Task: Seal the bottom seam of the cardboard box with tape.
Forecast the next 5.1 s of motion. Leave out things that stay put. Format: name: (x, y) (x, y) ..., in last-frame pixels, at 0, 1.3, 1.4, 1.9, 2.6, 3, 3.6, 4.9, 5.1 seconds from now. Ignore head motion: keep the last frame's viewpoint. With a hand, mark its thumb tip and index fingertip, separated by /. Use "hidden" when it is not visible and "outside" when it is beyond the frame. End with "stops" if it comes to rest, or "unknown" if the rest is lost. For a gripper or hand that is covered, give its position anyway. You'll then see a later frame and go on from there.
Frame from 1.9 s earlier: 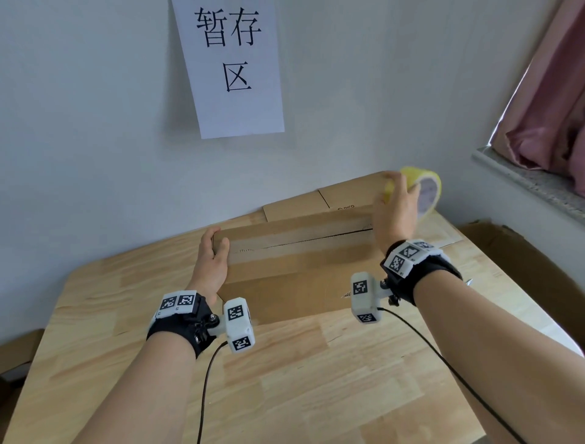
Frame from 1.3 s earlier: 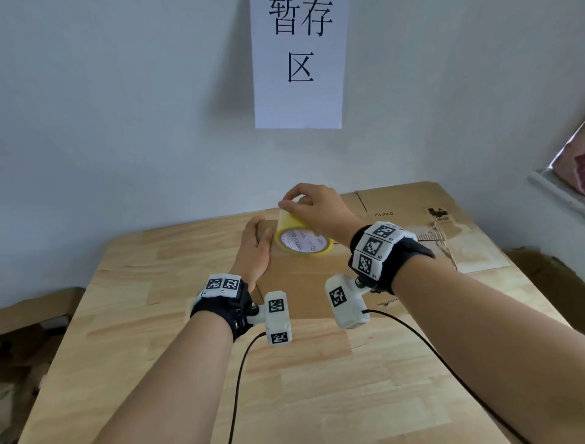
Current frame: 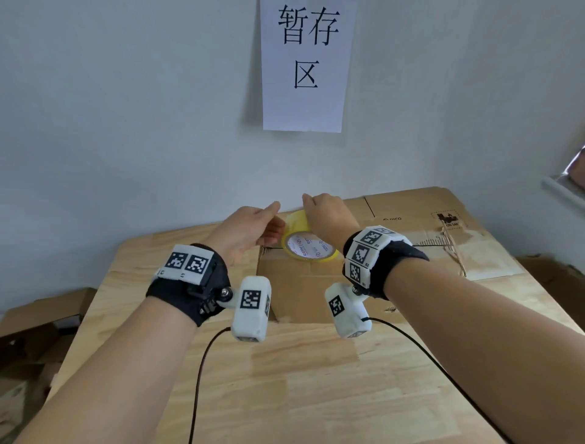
brown cardboard box: (352, 273) (352, 273) (352, 273) (352, 273) (352, 273) (352, 273) (352, 273) (348, 258) (344, 264)
yellow tape roll: (309, 240) (309, 240) (311, 240) (305, 242) (303, 243) (300, 244) (304, 242) (304, 228) (303, 241)
left hand: (279, 203)/(285, 225) (261, 202)/(265, 211) (249, 198)/(254, 205) (291, 205)/(279, 222) (267, 197)/(268, 225) (278, 222)/(273, 228) (277, 216)/(274, 225) (277, 287)/(277, 222) (277, 290)/(276, 223)
right hand: (309, 195)/(311, 217) (296, 197)/(301, 206) (304, 205)/(303, 195) (292, 201)/(296, 211) (295, 202)/(293, 216) (283, 210)/(281, 216) (282, 215)/(277, 217) (283, 198)/(282, 203) (281, 213)/(279, 218)

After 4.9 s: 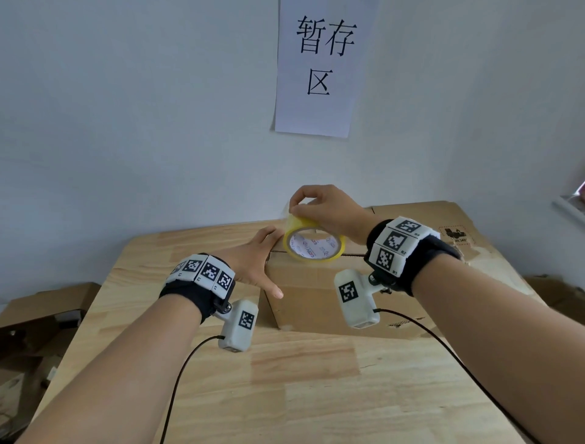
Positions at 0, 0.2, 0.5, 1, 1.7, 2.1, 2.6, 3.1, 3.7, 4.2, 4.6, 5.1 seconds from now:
yellow tape roll: (314, 240) (311, 252) (313, 253) (314, 250) (316, 254) (314, 256) (306, 258) (297, 251) (329, 248) (335, 250) (335, 250) (328, 254)
left hand: (283, 297)/(285, 230) (283, 300)/(285, 231) (298, 274)/(273, 230) (275, 242)/(270, 230) (275, 240)/(270, 229) (263, 215)/(277, 235) (277, 240)/(274, 248) (274, 239)/(269, 246) (265, 235)/(266, 239) (260, 237)/(265, 242) (257, 240)/(263, 243) (253, 236)/(252, 246)
right hand: (294, 208)/(293, 213) (291, 223)/(289, 228) (295, 222)/(291, 228) (297, 220)/(293, 224) (293, 224)/(289, 228) (291, 227)/(286, 231) (288, 223)/(291, 225) (278, 221)/(297, 240) (297, 222)/(324, 233) (308, 228)/(334, 234) (314, 223)/(333, 226) (310, 222)/(325, 229)

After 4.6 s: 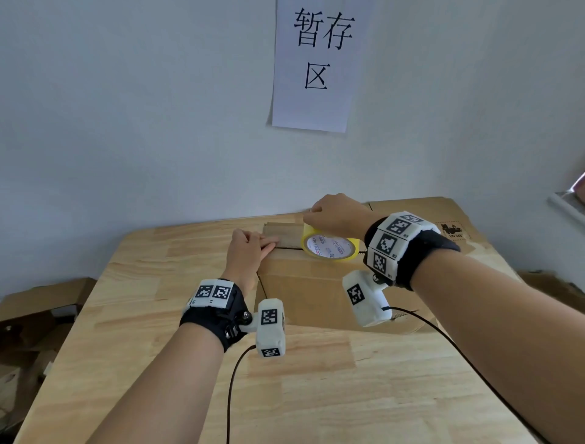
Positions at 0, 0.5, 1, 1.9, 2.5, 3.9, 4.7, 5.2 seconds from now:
brown cardboard box: (346, 273) (346, 273) (346, 273) (346, 273) (340, 273) (348, 276) (356, 281) (356, 279)
yellow tape roll: (330, 243) (323, 246) (314, 250) (315, 249) (315, 247) (339, 247) (373, 248) (377, 245)
left hand: (253, 233)/(259, 236) (249, 229)/(248, 239) (235, 242)/(233, 250) (264, 252)/(265, 264) (260, 235)/(261, 238) (300, 290)/(290, 224) stops
right hand: (310, 216)/(328, 218) (306, 215)/(320, 222) (292, 227)/(310, 229) (294, 226)/(313, 229) (295, 223)/(312, 227) (314, 218)/(338, 224) (348, 212)/(372, 226) (353, 212)/(376, 227)

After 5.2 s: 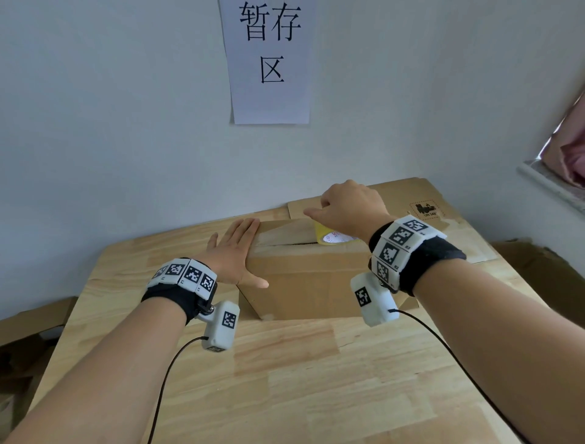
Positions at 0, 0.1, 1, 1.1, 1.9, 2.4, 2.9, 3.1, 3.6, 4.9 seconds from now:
brown cardboard box: (322, 268) (324, 267) (323, 267) (323, 266) (334, 270) (342, 269) (360, 269) (362, 268) (364, 268) (371, 261)
yellow tape roll: (337, 233) (344, 230) (340, 240) (339, 242) (355, 239) (371, 235) (402, 230) (408, 228) (446, 224) (456, 227)
left hand: (269, 286)/(256, 220) (269, 286)/(257, 220) (296, 287)/(279, 220) (310, 287)/(293, 219) (322, 282)/(304, 218) (320, 281)/(301, 217) (321, 282)/(304, 218) (321, 281)/(305, 216) (323, 283)/(305, 217) (327, 282)/(307, 216)
right hand: (310, 204)/(335, 215) (315, 200)/(346, 212) (325, 205)/(340, 219) (323, 206)/(339, 220) (327, 209)/(358, 216) (340, 207)/(365, 217) (374, 197)/(406, 206) (381, 196)/(411, 206) (423, 188)/(445, 200) (433, 194)/(446, 210)

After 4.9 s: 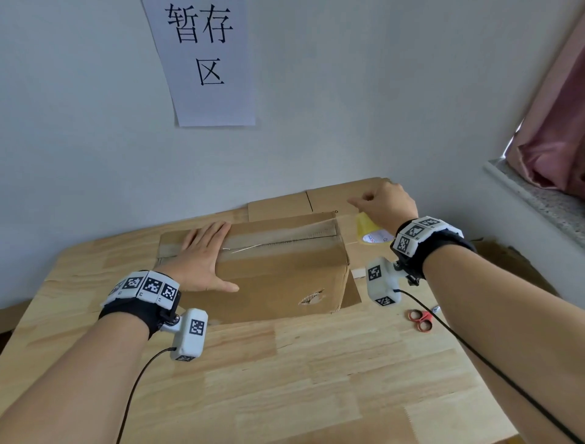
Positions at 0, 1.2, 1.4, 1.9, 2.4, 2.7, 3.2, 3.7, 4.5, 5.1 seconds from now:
brown cardboard box: (256, 268) (260, 265) (261, 263) (266, 254) (264, 257) (264, 251) (263, 260) (259, 264) (259, 263) (258, 259)
yellow tape roll: (375, 231) (362, 255) (364, 256) (372, 254) (371, 243) (382, 242) (384, 242) (377, 242) (368, 255) (354, 265)
left hand: (242, 286)/(228, 220) (252, 291)/(244, 222) (277, 289)/(270, 219) (317, 280)/(317, 212) (331, 281)/(354, 225) (343, 280)/(358, 217) (347, 279)/(350, 230) (340, 282)/(343, 236) (341, 283)/(346, 232) (326, 282)/(349, 231)
right hand: (352, 198)/(367, 214) (344, 223)/(353, 239) (348, 224)/(352, 236) (358, 221)/(360, 233) (356, 211)/(370, 232) (368, 208)/(381, 228) (368, 208)/(384, 226) (360, 208)/(376, 226) (353, 221)/(369, 240) (350, 223)/(351, 245)

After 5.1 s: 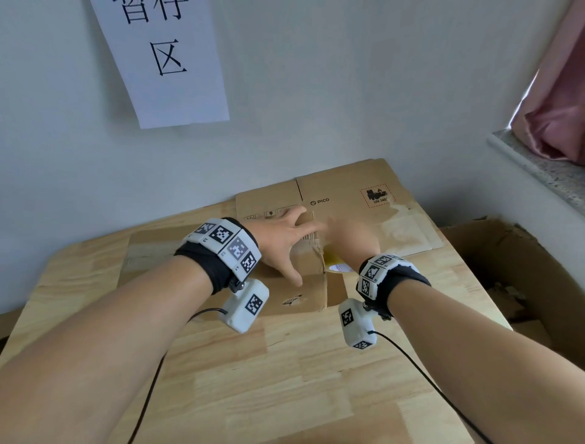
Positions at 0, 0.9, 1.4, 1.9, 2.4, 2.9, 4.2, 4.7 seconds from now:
brown cardboard box: (229, 264) (236, 245) (222, 258) (220, 255) (224, 251) (227, 249) (240, 244) (241, 236)
yellow tape roll: (338, 261) (349, 254) (329, 285) (328, 292) (326, 294) (330, 294) (331, 285) (331, 285)
left hand: (302, 285)/(328, 227) (288, 262)/(337, 214) (258, 292)/(318, 249) (256, 283)/(269, 227) (255, 252)/(274, 233) (298, 257)/(297, 228) (305, 249)/(299, 227) (305, 252)/(300, 230)
right hand: (332, 215)/(336, 239) (325, 220)/(327, 227) (307, 269)/(309, 237) (306, 281)/(305, 234) (304, 279)/(309, 236) (313, 274)/(319, 241) (392, 280)/(388, 283) (413, 319)/(425, 303)

